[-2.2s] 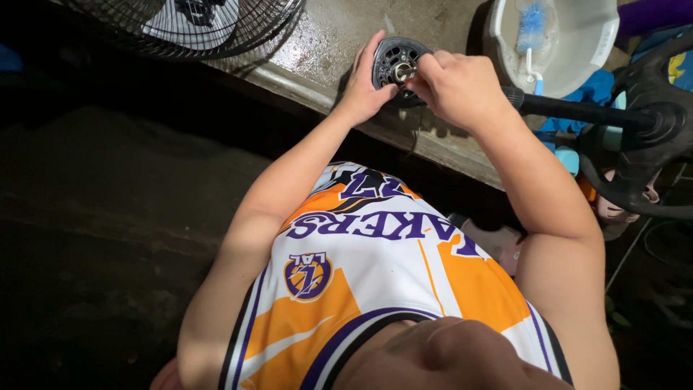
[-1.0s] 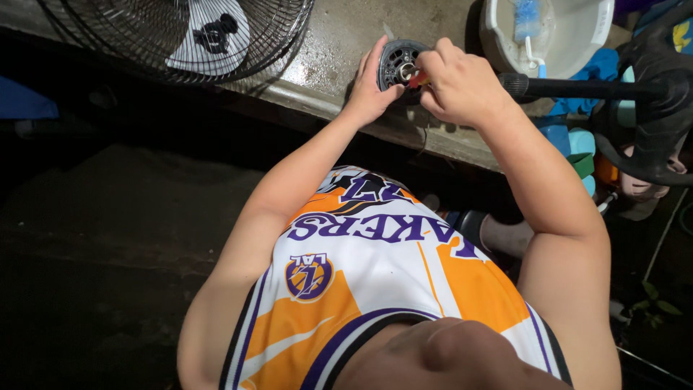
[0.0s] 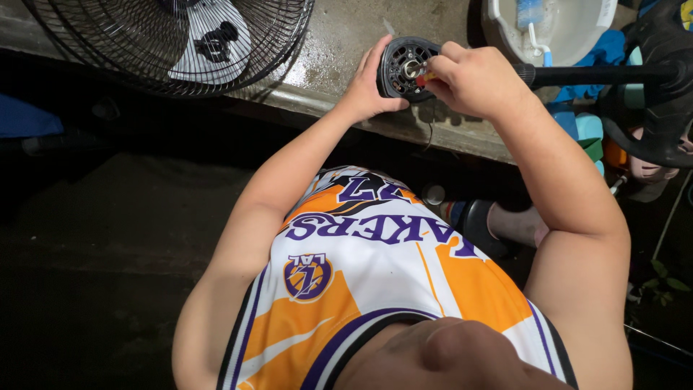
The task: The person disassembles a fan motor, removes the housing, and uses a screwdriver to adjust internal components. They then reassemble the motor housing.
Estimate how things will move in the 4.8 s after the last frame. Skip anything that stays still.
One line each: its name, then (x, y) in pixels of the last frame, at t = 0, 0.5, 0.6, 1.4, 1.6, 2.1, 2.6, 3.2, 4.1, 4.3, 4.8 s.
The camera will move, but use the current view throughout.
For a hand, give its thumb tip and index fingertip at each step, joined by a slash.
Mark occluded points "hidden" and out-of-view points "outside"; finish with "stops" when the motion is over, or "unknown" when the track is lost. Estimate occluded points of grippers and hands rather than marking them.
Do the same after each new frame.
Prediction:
fan motor head on black stand: (408, 67) (409, 67) (409, 67) (409, 67) (409, 67) (408, 67) (409, 68) (410, 68) (409, 69) (408, 63) (400, 46)
red and yellow screwdriver: (424, 78) (432, 73) (432, 73) (431, 74) (430, 75) (433, 72) (427, 78) (432, 77) (427, 77) (428, 68) (416, 51)
left hand: (403, 106)/(388, 34) (405, 106)/(388, 35) (404, 106)/(388, 35) (406, 107)/(387, 35) (407, 107)/(388, 34) (407, 107)/(387, 35) (403, 107)/(387, 35) (405, 107)/(389, 36) (403, 107)/(390, 37) (404, 102)/(388, 30) (411, 70)/(398, 54)
right hand: (430, 86)/(436, 72) (424, 82)/(451, 72) (425, 82)/(453, 73) (434, 86)/(442, 60) (432, 87)/(444, 65) (422, 82)/(448, 64) (430, 84)/(436, 64) (426, 83)/(450, 74) (424, 87)/(439, 71) (421, 79)/(438, 63) (408, 59)/(417, 39)

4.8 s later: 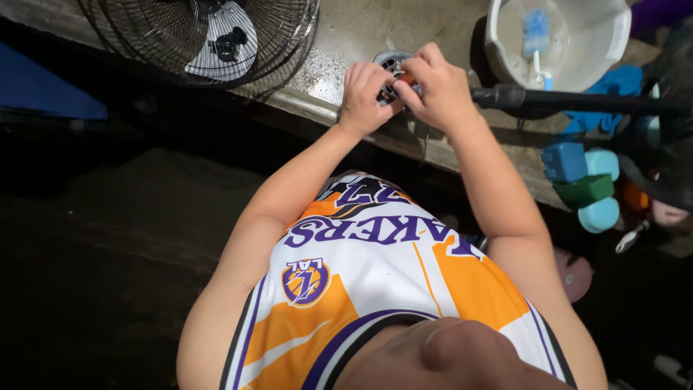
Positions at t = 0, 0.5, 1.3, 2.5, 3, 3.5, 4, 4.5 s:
fan motor head on black stand: (394, 74) (389, 62) (339, 43) (321, 34) (326, 40) stops
red and yellow screwdriver: (405, 79) (401, 70) (344, 55) (322, 54) (327, 60) (334, 61) (334, 60) (334, 55)
left hand: (404, 97)/(392, 81) (401, 83)/(392, 73) (348, 72)/(340, 59) (332, 67)/(327, 57) (335, 76)/(326, 58) (336, 86)/(319, 56) (337, 79)/(325, 55) (335, 68)/(326, 57)
right hand: (397, 86)/(406, 68) (390, 78)/(395, 54) (340, 62)/(342, 38) (332, 75)/(324, 38) (337, 67)/(330, 48) (334, 69)/(345, 57) (322, 57)/(348, 67) (316, 54)/(349, 58)

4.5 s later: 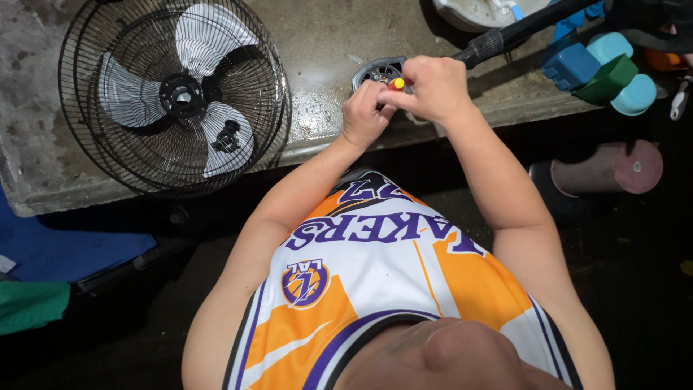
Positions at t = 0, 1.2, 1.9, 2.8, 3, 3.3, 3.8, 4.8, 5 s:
right hand: (380, 94)/(409, 81) (390, 95)/(396, 75) (384, 88)/(413, 80) (399, 90)/(392, 73) (395, 91)/(395, 73) (385, 92)/(398, 76) (379, 83)/(408, 81) (391, 87)/(395, 68) (383, 86)/(398, 75)

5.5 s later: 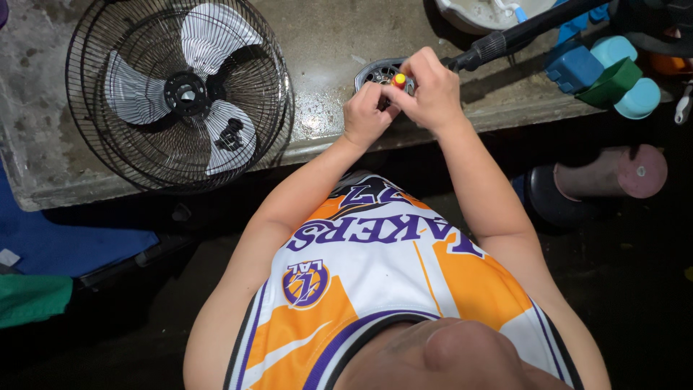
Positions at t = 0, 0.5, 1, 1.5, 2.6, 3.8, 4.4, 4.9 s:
right hand: (386, 89)/(406, 73) (391, 90)/(395, 73) (387, 92)/(401, 72) (394, 92)/(395, 74) (391, 96)/(392, 78) (396, 99)/(393, 79) (386, 91)/(413, 81) (393, 93)/(402, 71)

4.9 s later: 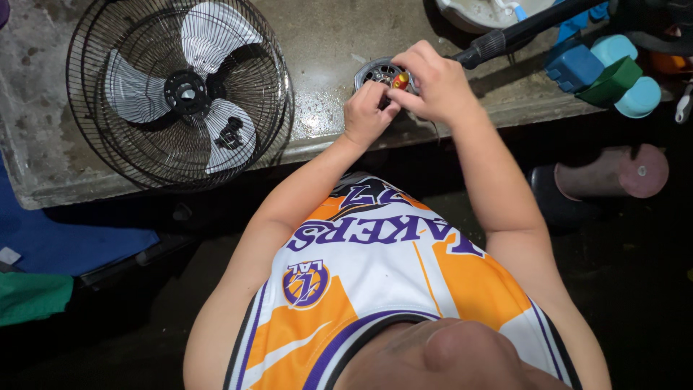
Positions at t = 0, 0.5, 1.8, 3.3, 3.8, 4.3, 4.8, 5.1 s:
left hand: (398, 99)/(387, 93) (403, 102)/(386, 92) (398, 100)/(387, 94) (398, 98)/(387, 94) (398, 96)/(386, 94) (397, 97)/(386, 95) (400, 117)/(376, 81) (392, 124)/(354, 66)
right hand: (392, 90)/(401, 67) (390, 87)/(405, 77) (403, 98)/(399, 82) (396, 97)/(396, 85) (389, 95)/(400, 85) (383, 87)/(413, 82) (402, 96)/(396, 83) (404, 99)/(398, 84)

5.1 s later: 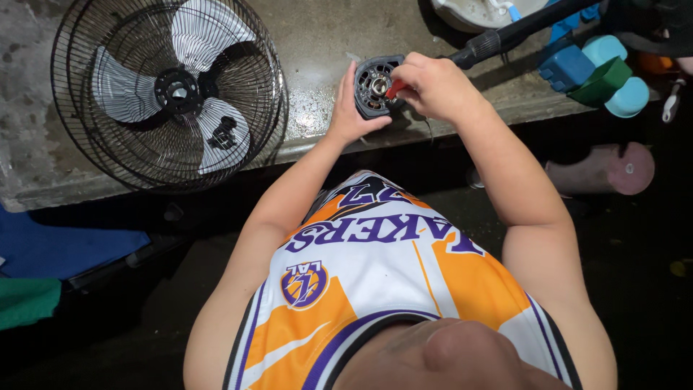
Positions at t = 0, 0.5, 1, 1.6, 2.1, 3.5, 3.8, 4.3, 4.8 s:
fan motor head on black stand: (380, 85) (381, 85) (381, 84) (376, 83) (383, 110) (389, 120) stops
red and yellow screwdriver: (397, 87) (402, 83) (399, 81) (396, 82) (401, 105) (411, 118) (404, 126) (410, 118) (407, 120)
left hand: (389, 122)/(351, 62) (388, 119)/(356, 62) (387, 121)/(352, 57) (378, 119)/(362, 67) (385, 146)/(364, 94) (389, 149)/(369, 104) stops
right hand: (401, 96)/(396, 81) (391, 94)/(410, 81) (390, 81)/(412, 74) (397, 86)/(402, 67) (402, 108)/(401, 89) (405, 126)/(421, 112) (404, 134)/(413, 125) (401, 126)/(417, 114) (398, 126)/(410, 116)

